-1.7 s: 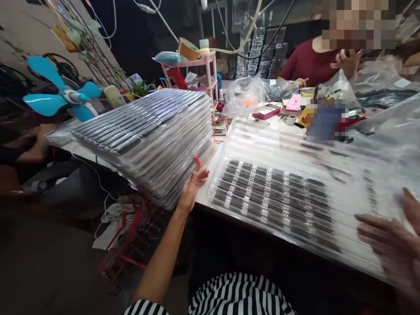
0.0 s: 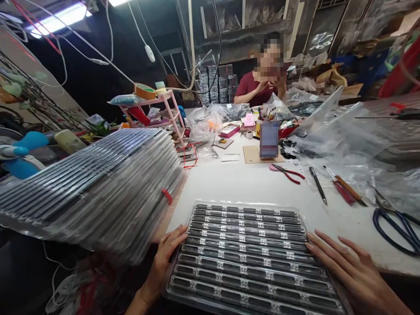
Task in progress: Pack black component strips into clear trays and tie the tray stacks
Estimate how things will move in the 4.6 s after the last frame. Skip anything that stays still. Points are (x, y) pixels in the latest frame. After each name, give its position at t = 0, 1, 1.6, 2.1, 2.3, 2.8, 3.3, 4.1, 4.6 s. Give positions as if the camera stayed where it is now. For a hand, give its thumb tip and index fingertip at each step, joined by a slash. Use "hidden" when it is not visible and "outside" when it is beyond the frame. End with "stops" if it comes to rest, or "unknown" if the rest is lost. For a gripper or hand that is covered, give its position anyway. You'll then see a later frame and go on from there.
clear tray of black component strips: (248, 261) (244, 218) (244, 215) stops
clear plastic tray: hidden (244, 217) (244, 214) (121, 125) (102, 149) (91, 157) stops
left hand: (181, 250)/(189, 235) (196, 207)/(193, 204) (192, 212)/(193, 202) (149, 192)/(121, 170) (142, 186)/(112, 160) (140, 201)/(124, 166) (177, 219)/(175, 196) (208, 244)/(195, 211) (182, 235)/(174, 220)
right hand: (331, 272)/(310, 248) (293, 217)/(295, 207) (296, 221)/(289, 207) (306, 218)/(299, 206) (303, 221)/(296, 209) (251, 211)/(246, 199) (257, 206)/(253, 191) (301, 214)/(299, 207) (301, 217)/(297, 208)

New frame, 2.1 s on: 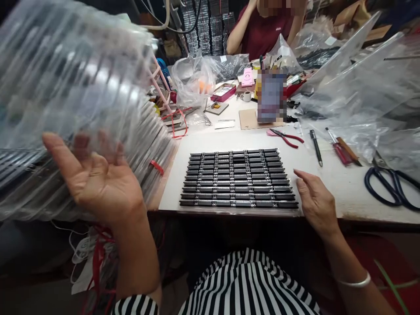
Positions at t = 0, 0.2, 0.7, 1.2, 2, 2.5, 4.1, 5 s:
clear plastic tray: (69, 79) (58, 113) (76, 114) stops
left hand: (114, 163)/(57, 133) (102, 155)/(46, 121) (94, 172)/(56, 126) (161, 190)/(157, 166) (200, 209)/(185, 181) (171, 204)/(163, 190) (156, 218)/(150, 208) (173, 197)/(178, 195)
right hand: (299, 181)/(293, 170) (295, 183)/(289, 173) (243, 177)/(238, 166) (250, 172)/(246, 158) (295, 177)/(292, 170) (294, 180)/(291, 172) unknown

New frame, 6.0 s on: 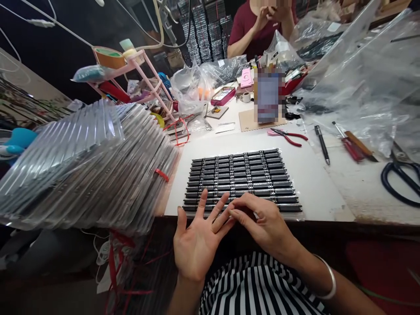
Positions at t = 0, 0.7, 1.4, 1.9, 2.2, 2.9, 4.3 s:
left hand: (182, 208)/(206, 190) (186, 209)/(208, 196) (190, 207)/(211, 195) (193, 204)/(213, 193) (194, 202)/(214, 192) (208, 218)/(206, 195) (193, 203)/(172, 188)
right hand: (233, 210)/(230, 211) (236, 210)/(230, 215) (239, 207)/(230, 211) (241, 202)/(230, 206) (239, 201)/(231, 205) (258, 196)/(250, 198) (286, 200)/(296, 172)

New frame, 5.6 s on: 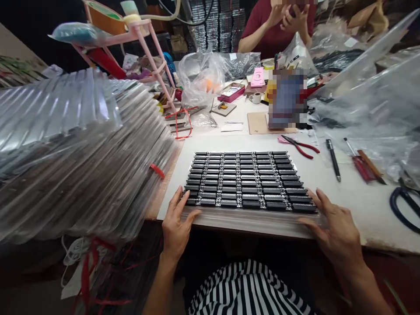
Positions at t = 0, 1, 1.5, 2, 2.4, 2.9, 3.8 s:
clear plastic tray: (52, 112) (52, 112) (52, 112) (52, 112) (52, 112) (9, 131) (266, 177)
left hand: (197, 209)/(190, 191) (206, 214)/(193, 188) (210, 213)/(199, 191) unknown
right hand: (300, 215)/(320, 192) (309, 217)/(310, 191) (307, 207)/(305, 191) (330, 207)/(320, 192) (334, 212)/(323, 198) (327, 216)/(318, 200) (406, 203)/(353, 171)

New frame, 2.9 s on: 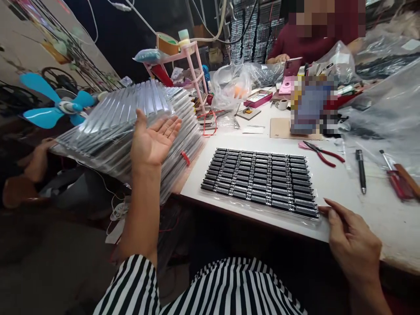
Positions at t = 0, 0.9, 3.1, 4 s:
clear tray of black component strips: (259, 180) (259, 180) outside outside
clear plastic tray: (125, 114) (267, 161) outside outside
left hand: (140, 111)/(168, 115) (197, 164)/(198, 153) outside outside/(367, 313)
right hand: (330, 213)/(326, 200) (395, 196)/(357, 170) outside outside

